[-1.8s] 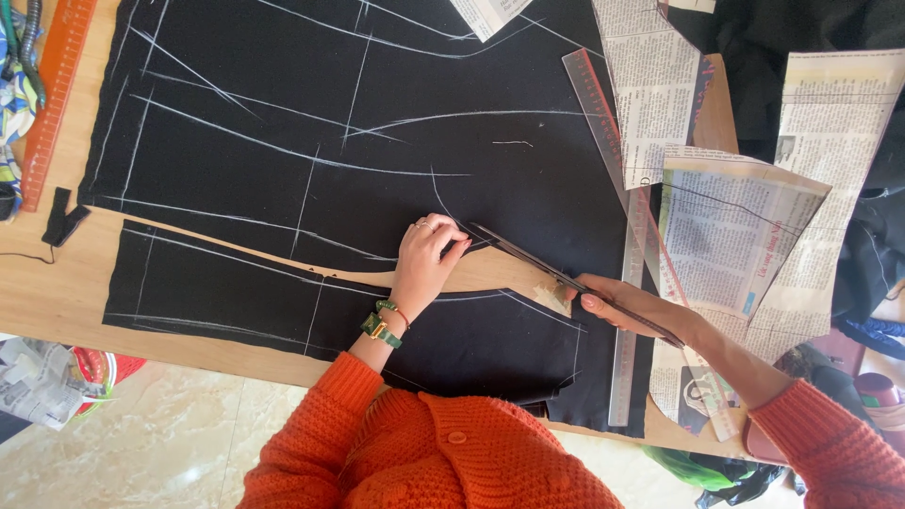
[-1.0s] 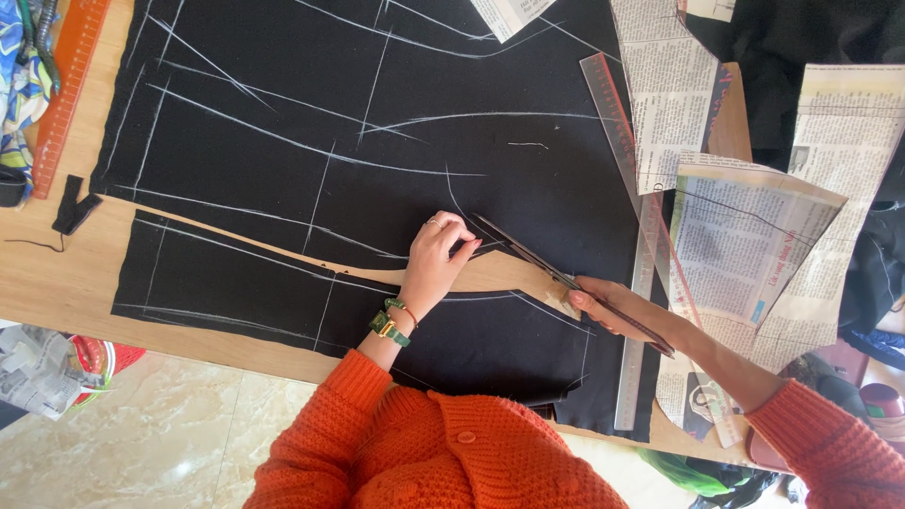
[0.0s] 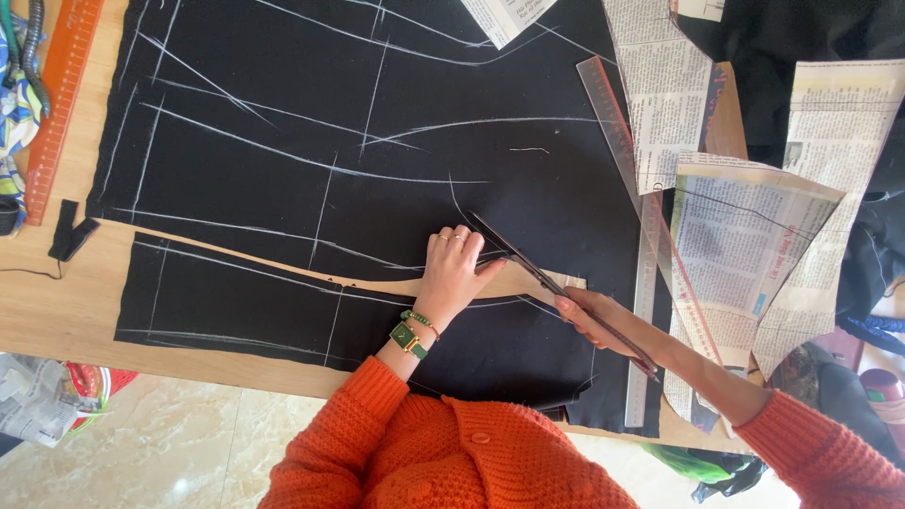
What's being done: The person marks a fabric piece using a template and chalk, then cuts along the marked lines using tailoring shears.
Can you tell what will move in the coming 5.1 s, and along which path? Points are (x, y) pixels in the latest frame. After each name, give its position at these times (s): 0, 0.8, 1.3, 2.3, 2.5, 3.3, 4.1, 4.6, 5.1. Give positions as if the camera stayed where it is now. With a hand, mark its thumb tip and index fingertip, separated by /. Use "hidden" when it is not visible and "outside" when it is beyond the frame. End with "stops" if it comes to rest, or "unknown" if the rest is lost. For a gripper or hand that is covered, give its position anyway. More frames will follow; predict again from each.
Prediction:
tailoring shears: (556, 290) (529, 292) (514, 287) (489, 274) (490, 275) (606, 262) (581, 258) (554, 251) (553, 248)
left hand: (505, 261)/(475, 254) (474, 250)/(469, 250) (468, 249)/(463, 251) (466, 249)/(461, 253) (468, 248)/(461, 252) (474, 310)/(470, 289) (445, 314)/(422, 275) stops
right hand: (556, 294)/(562, 321) (533, 301)/(532, 324) (515, 292)/(512, 313) (487, 279)/(479, 303) (490, 278)/(480, 306) (629, 274)/(588, 268) (608, 269)/(572, 260) (572, 269)/(551, 244) (562, 276)/(536, 245)

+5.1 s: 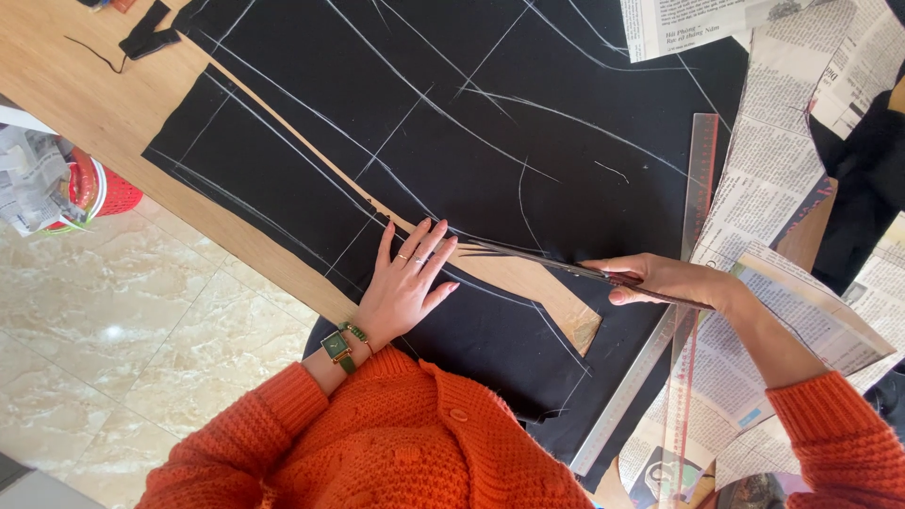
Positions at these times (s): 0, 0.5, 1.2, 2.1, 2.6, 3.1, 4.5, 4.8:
tailoring shears: (591, 273) (591, 273) (581, 274) (568, 274) (568, 279) (560, 277) (530, 283) (526, 285)
left hand: (456, 281)/(457, 239) (456, 280)/(458, 239) (455, 280)/(452, 235) (449, 274)/(437, 231) (448, 274)/(436, 231) (448, 275)/(430, 232) (434, 268)/(431, 242) (433, 269)/(428, 238)
right hand: (589, 302)/(573, 264) (588, 301)/(576, 266) (574, 294)/(567, 271) (561, 292)/(564, 273) (561, 296)/(565, 286) (556, 293)/(563, 277) (532, 298)/(535, 309) (532, 299)/(540, 313)

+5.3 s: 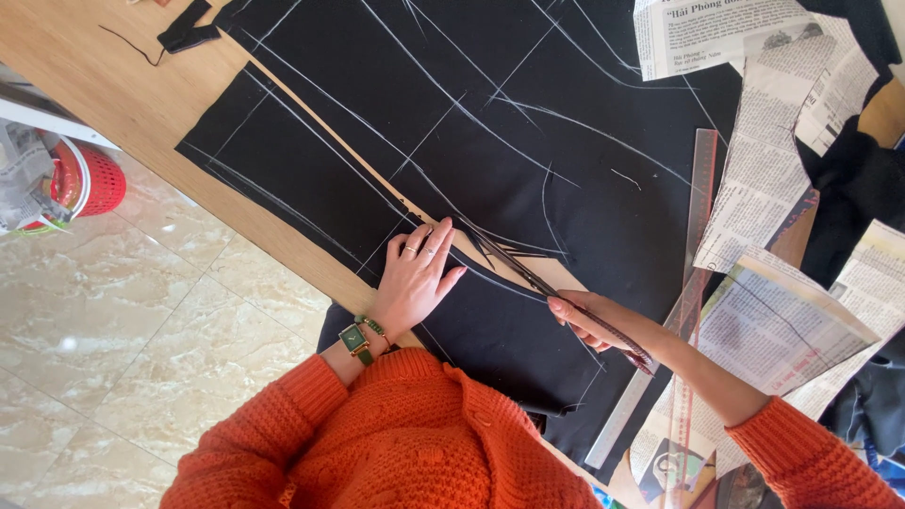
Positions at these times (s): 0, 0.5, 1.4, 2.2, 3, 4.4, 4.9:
tailoring shears: (540, 286) (524, 281) (503, 265) (488, 238) (480, 224) (472, 216) (458, 204)
long black fabric strip: hidden hidden (455, 239) (442, 219) (392, 179) stops
left hand: (462, 266)/(452, 232) (459, 269)/(454, 233) (456, 268)/(450, 234) (444, 260)/(444, 228) (377, 183)/(378, 165) (371, 174)/(378, 158) (369, 172)/(377, 156)
right hand: (553, 300)/(561, 318) (526, 288)/(536, 313) (502, 269)/(513, 294) (489, 247)/(502, 272) (490, 238)/(482, 254) (474, 217)/(459, 225) (463, 208)/(473, 227)

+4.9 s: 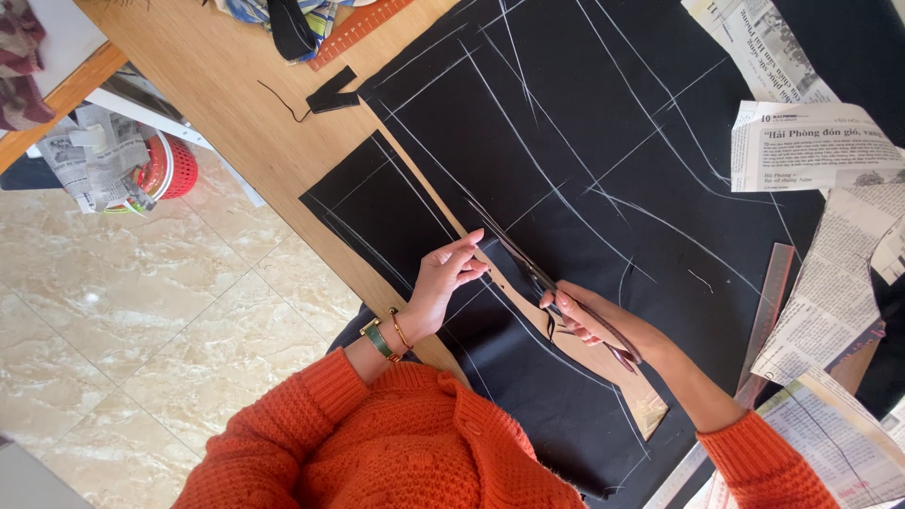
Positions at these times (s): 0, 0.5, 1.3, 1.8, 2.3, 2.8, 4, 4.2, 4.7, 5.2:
tailoring shears: (549, 286) (534, 269) (504, 235) (487, 218) (472, 201) (473, 202) (466, 197) (466, 197) (454, 185) (449, 181)
long black fabric strip: (496, 256) (493, 255) (490, 250) (486, 250) (482, 250) (480, 252) (469, 235) stops
left hand: (475, 246)/(482, 229) (473, 245)/(480, 228) (472, 248)/(481, 230) (469, 251)/(479, 231) (469, 250)/(482, 233) (446, 201)/(441, 202) (365, 91)/(352, 90) (361, 90)/(351, 86) stops
right hand: (554, 291)/(558, 308) (536, 275)/(538, 294) (507, 238)/(517, 264) (489, 220)/(502, 247) (470, 200)/(486, 231) (472, 206)/(485, 234) (467, 198)/(476, 228) (465, 198)/(475, 230) (453, 179)/(462, 217) (447, 179)/(461, 214)

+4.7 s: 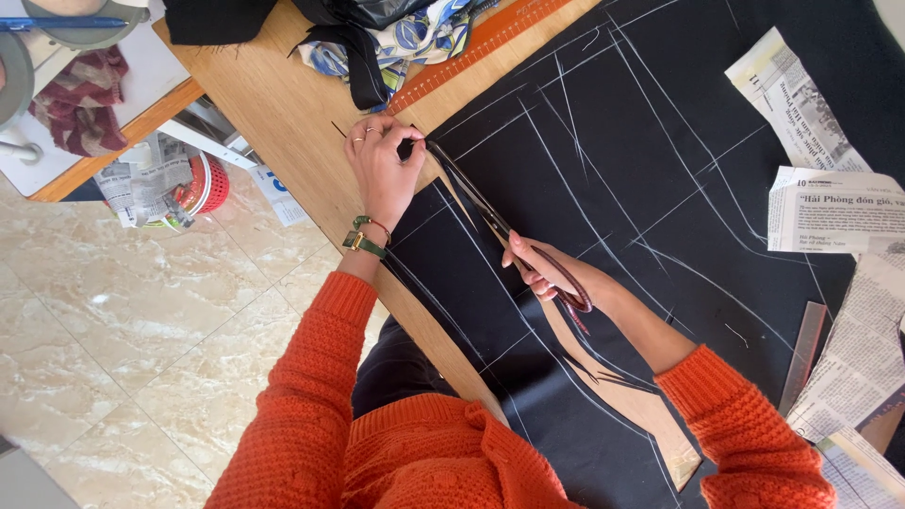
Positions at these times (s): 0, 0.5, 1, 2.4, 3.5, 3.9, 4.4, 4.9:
tailoring shears: (509, 238) (504, 233) (502, 232) (577, 464) outside outside outside outside
long black fabric strip: (515, 286) (513, 284) (511, 287) (539, 308) (576, 348) (599, 373) (599, 373) (592, 362)
left hand: (421, 143)/(417, 141) (419, 144)/(416, 142) (420, 143)/(414, 142) (479, 212)/(492, 208) (599, 369)/(608, 375) (618, 401)/(631, 402) (605, 396)/(618, 398) (600, 368)/(608, 378)
right hand: (510, 233)/(513, 267) (503, 232)/(512, 264) (502, 226)/(502, 260) (558, 484)/(572, 472) outside outside outside outside

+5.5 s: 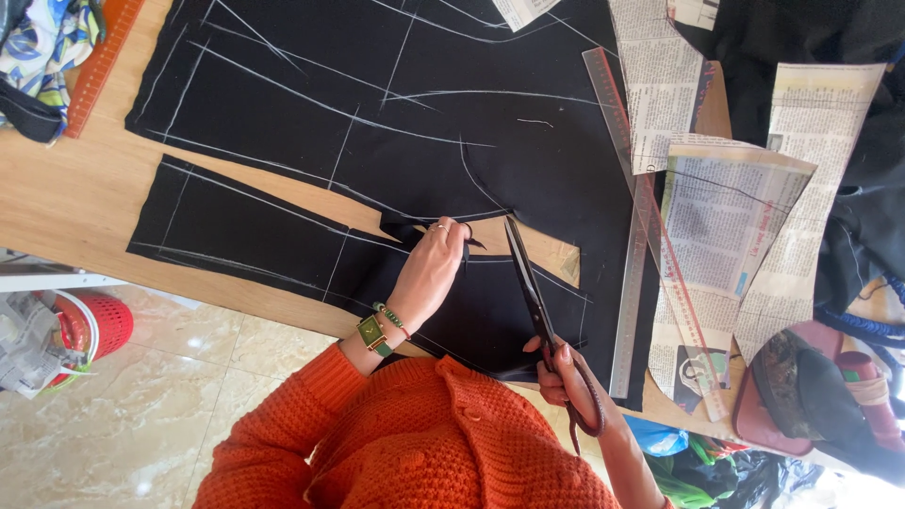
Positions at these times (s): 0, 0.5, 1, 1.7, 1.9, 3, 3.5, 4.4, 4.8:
tailoring shears: (544, 332) (487, 313) (280, 341) (86, 370) (123, 359) (561, 242) (571, 187) (572, 140) (562, 134)
long black fabric strip: (403, 229) (191, 259) outside hidden hidden outside outside hidden hidden
left hand: (449, 245)/(461, 243) (139, 248)/(131, 247) outside outside (6, 423)/outside (477, 191)/(477, 157) (477, 187)/(473, 168) (465, 177)/(471, 168) (454, 171)/(460, 161)
right hand: (560, 346)/(523, 354) (509, 328)/(471, 335) (283, 362)/(287, 360) (66, 394)/(104, 384) (106, 387)/(138, 375) (577, 250)/(555, 279) (606, 189)/(570, 213) (587, 145)/(554, 145) (577, 140)/(544, 139)

